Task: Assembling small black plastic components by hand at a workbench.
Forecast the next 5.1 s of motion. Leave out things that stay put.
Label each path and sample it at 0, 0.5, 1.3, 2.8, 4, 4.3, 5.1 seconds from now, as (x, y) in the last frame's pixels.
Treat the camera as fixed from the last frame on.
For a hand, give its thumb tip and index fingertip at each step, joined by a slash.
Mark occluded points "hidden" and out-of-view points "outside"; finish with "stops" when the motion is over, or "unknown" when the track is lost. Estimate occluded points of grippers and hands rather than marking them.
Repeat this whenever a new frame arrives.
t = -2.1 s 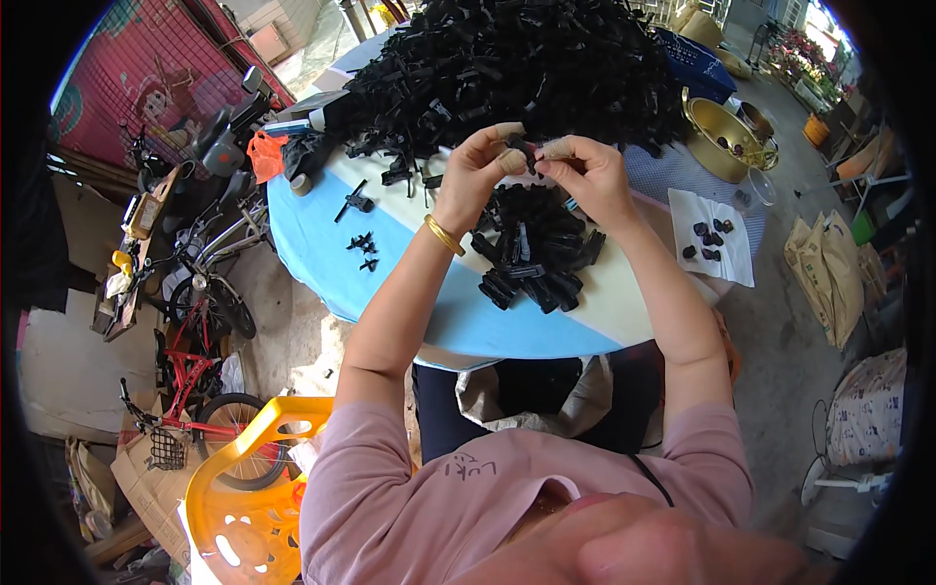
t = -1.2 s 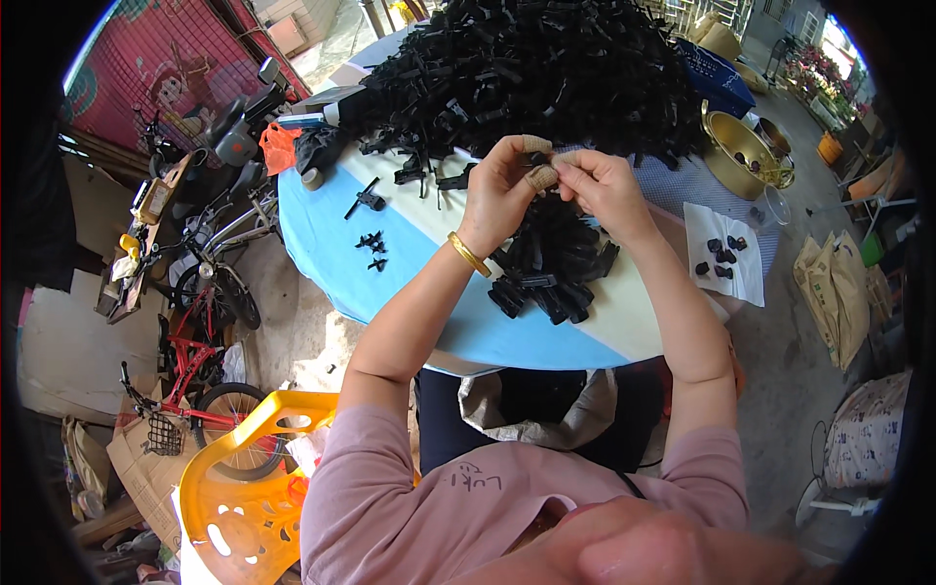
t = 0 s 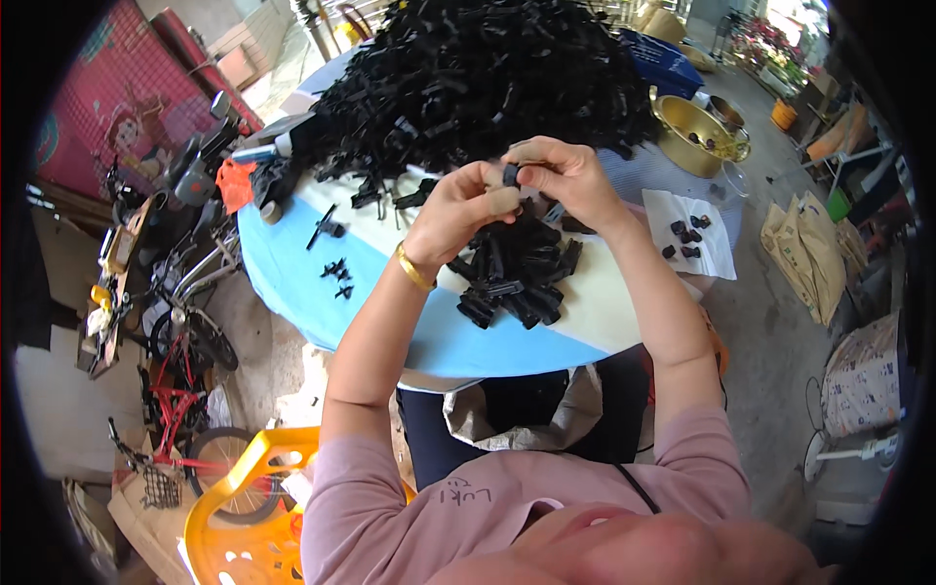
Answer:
small metal trimming blade: (532, 164) (509, 170) (540, 139) (510, 169) (547, 152) (544, 167) (512, 171)
black plastic component: (510, 175) (496, 162) (518, 204) hidden hidden hidden hidden
black plastic component: hidden hidden hidden (485, 163) (521, 174) (520, 187) (495, 172)
left hand: (514, 196)/(504, 192) (502, 178)/(496, 151) (513, 209)/(511, 167) (505, 179)/(496, 144) (504, 203)/(509, 163) (509, 198)/(515, 190) (501, 182)/(495, 163)
right hand: (519, 171)/(509, 157) (516, 169)/(509, 174) (542, 134)/(535, 145) (520, 164)/(508, 161) (535, 160)/(529, 146) (528, 179)/(516, 166) (512, 172)/(508, 182)

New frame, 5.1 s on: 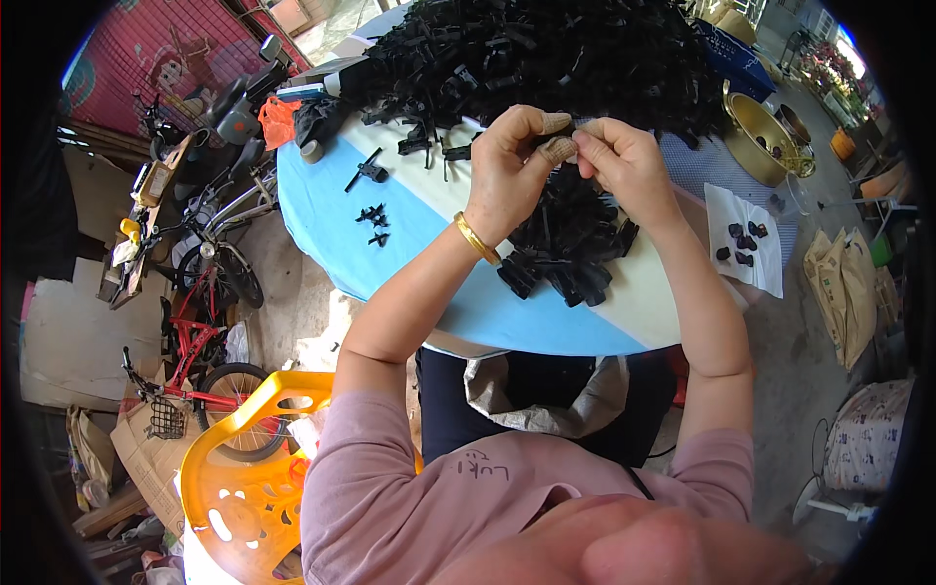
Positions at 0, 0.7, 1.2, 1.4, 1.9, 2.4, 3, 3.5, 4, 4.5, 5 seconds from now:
small metal trimming blade: (576, 135) (581, 130) (565, 153) (588, 136) (572, 131) (573, 136) (625, 116) (584, 128) (574, 136) (601, 113) (576, 134)
black plastic component: (458, 152) (475, 144) (534, 144) (565, 129) (553, 126) (553, 137) (598, 135) (566, 128) (556, 136) hidden hidden
left hand: (562, 144)/(559, 123) (472, 149)/(477, 128) (535, 117)/(536, 103) (564, 134)/(567, 110) (571, 147)/(565, 113) (567, 148)/(559, 119) (562, 152)/(572, 114) (573, 151)/(558, 142) (566, 149)/(558, 128) (546, 145)/(553, 121) (536, 134)/(533, 118)
right hand: (576, 136)/(570, 146) (580, 129)/(580, 134) (550, 166)/(557, 141) (570, 139)/(575, 129) (579, 132)/(568, 138) (572, 136)/(562, 141) (608, 124)/(602, 111) (589, 129)/(575, 129) (577, 140)/(573, 149) (607, 110)/(600, 119) (576, 156)/(570, 124)

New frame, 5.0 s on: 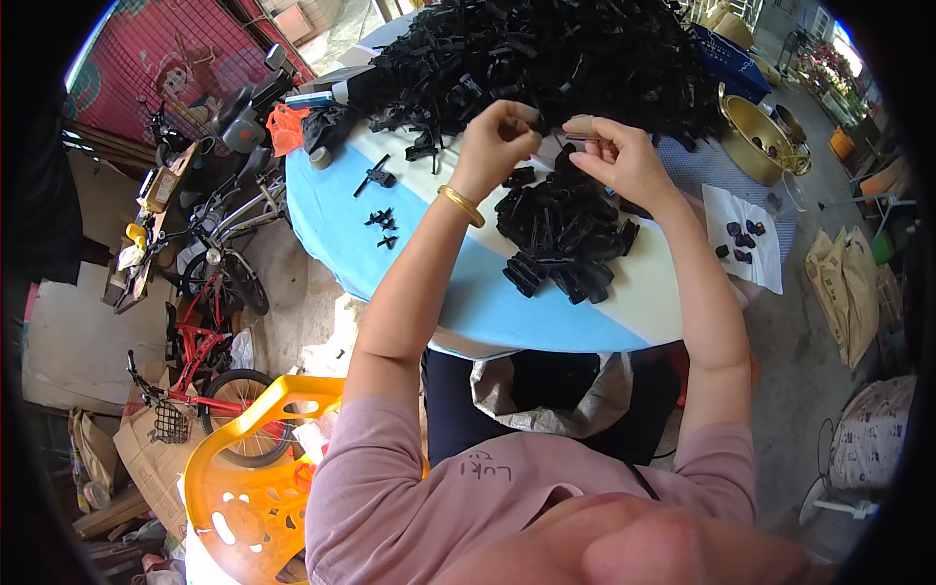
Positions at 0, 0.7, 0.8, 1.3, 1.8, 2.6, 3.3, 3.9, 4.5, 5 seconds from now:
small metal trimming blade: (576, 139) (586, 138) (580, 132) (567, 143) (570, 138) (599, 146) (575, 142) (606, 132) (581, 138) (585, 138)
black plastic component: (538, 127) (565, 141) (563, 137) (554, 135) (550, 139) (579, 160) (562, 134) hidden hidden hidden
black plastic component: hidden hidden hidden hidden hidden hidden hidden hidden (523, 131) (561, 138)
left hand: (538, 139)/(535, 125) (579, 171)/(576, 117) (580, 167)/(574, 118) (566, 152)/(556, 122) (565, 154)/(558, 125) (572, 172)/(571, 159) (570, 150)/(565, 127) (527, 143)/(521, 129) (507, 142)/(512, 125) (572, 156)/(573, 111)
right hand: (577, 160)/(570, 130) (568, 142)/(573, 142) (572, 140)/(573, 146) (577, 142)/(567, 142) (578, 141)/(568, 147) (586, 156)/(574, 142) (581, 143)/(577, 148) (615, 127)/(607, 133) (575, 152)/(571, 131) (571, 143)/(572, 132)

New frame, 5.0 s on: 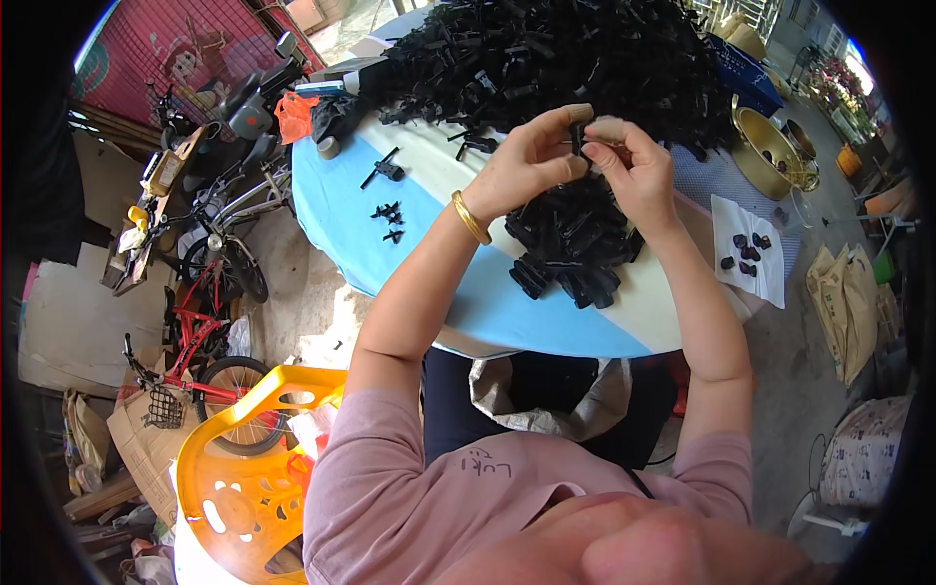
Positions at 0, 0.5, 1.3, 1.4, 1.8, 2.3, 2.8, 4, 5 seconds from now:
small metal trimming blade: (600, 142) (584, 140) (604, 136) (609, 143) (623, 134) (603, 133) (591, 145) (596, 142) (611, 141)
black plastic component: (576, 140) (570, 131) (575, 141) (587, 156) (608, 157) (586, 130) (579, 136) hidden hidden
black plastic component with stem: (386, 168) (386, 168) (386, 168) (386, 168) (386, 168) (386, 168) (386, 168) (486, 116) (593, 152)
left hand: (586, 160)/(589, 114) (584, 151)/(582, 115) (584, 158)/(581, 108) (591, 168)/(594, 109) (589, 153)/(592, 139) (586, 152)/(571, 141) (582, 154)/(577, 130) (490, 130)/(491, 124) (583, 163)/(583, 154)
right hand: (586, 147)/(587, 135) (593, 140)/(583, 143) (597, 139)/(596, 126) (592, 151)/(596, 138) (624, 136)/(609, 128) (615, 139)/(604, 138) (597, 144)/(592, 151) (587, 152)/(591, 138) (601, 146)/(591, 133)

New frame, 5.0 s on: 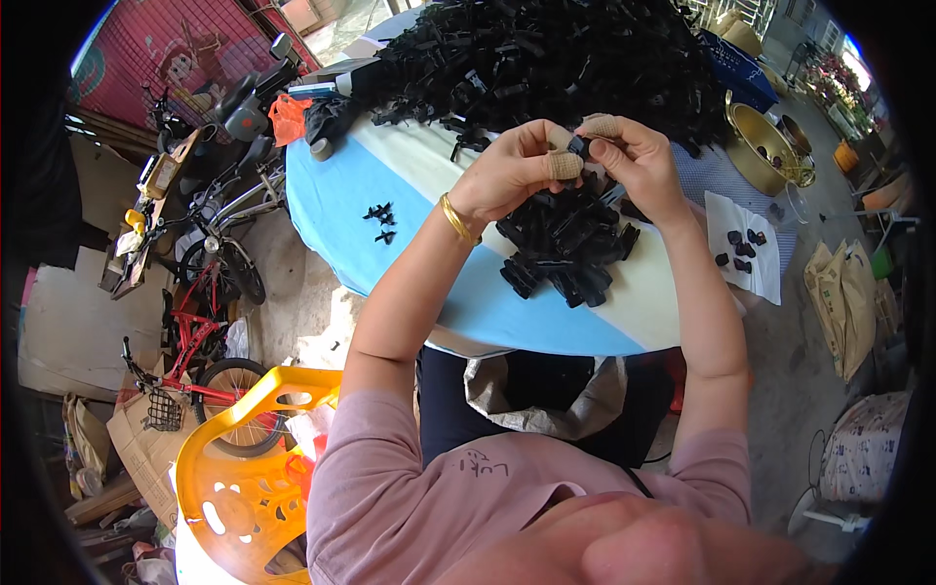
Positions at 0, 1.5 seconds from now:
left hand: (572, 161)/(574, 152) (567, 139)/(574, 115)

